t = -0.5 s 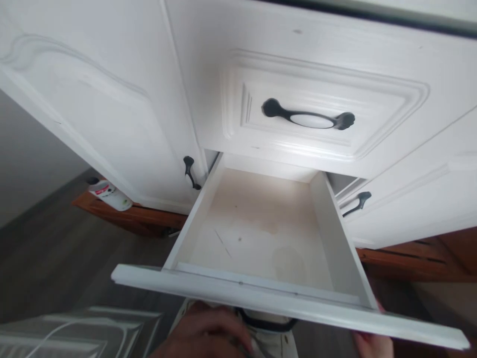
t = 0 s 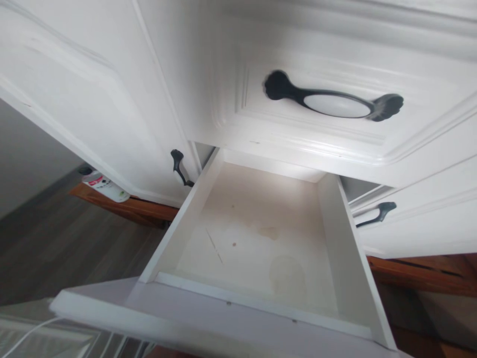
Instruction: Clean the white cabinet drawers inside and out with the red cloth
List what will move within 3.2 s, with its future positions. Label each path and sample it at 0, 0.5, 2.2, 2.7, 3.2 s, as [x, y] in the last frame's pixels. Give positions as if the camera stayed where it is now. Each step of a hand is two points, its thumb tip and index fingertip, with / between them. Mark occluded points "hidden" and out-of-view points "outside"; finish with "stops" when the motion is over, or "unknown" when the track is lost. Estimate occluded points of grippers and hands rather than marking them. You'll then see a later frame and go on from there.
red patterned cloth: hidden [291, 302] [310, 213] [343, 233] [301, 316]
white drawer with black handle: hidden [272, 217] [274, 191] stops

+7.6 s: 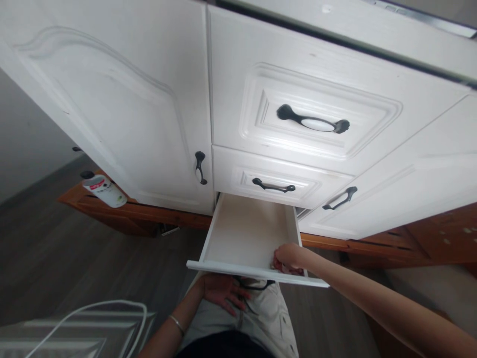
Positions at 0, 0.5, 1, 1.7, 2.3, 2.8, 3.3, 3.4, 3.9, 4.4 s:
red patterned cloth: [285, 266] hidden hidden [311, 259] [345, 274] [293, 216] [221, 215] [233, 218] [302, 215] [266, 269]
white drawer with black handle: [255, 277] [255, 277] [255, 277] [255, 277] [257, 239] [258, 214] stops

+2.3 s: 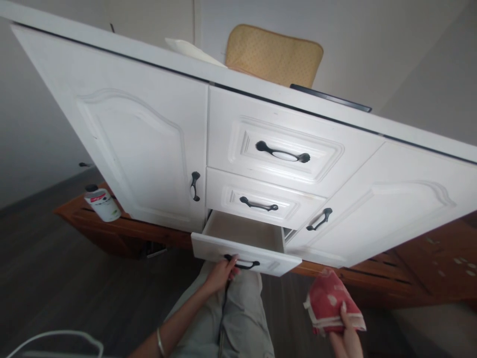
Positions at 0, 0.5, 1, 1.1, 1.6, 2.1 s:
red patterned cloth: [332, 301] [279, 236] [210, 233] [222, 236] [289, 235] [251, 293]
white drawer with black handle: [243, 259] [246, 233] stops
left hand: [238, 255]/[238, 272] [233, 246]/[236, 258] [224, 286]/[222, 302] [225, 286]/[223, 302] [236, 266]/[238, 278] [264, 209]/[267, 206]
right hand: [339, 302]/[337, 299] [280, 235]/[280, 232] [213, 243]/[207, 240] [226, 246]/[220, 244] [287, 246]/[286, 241] [269, 298]/[265, 290]

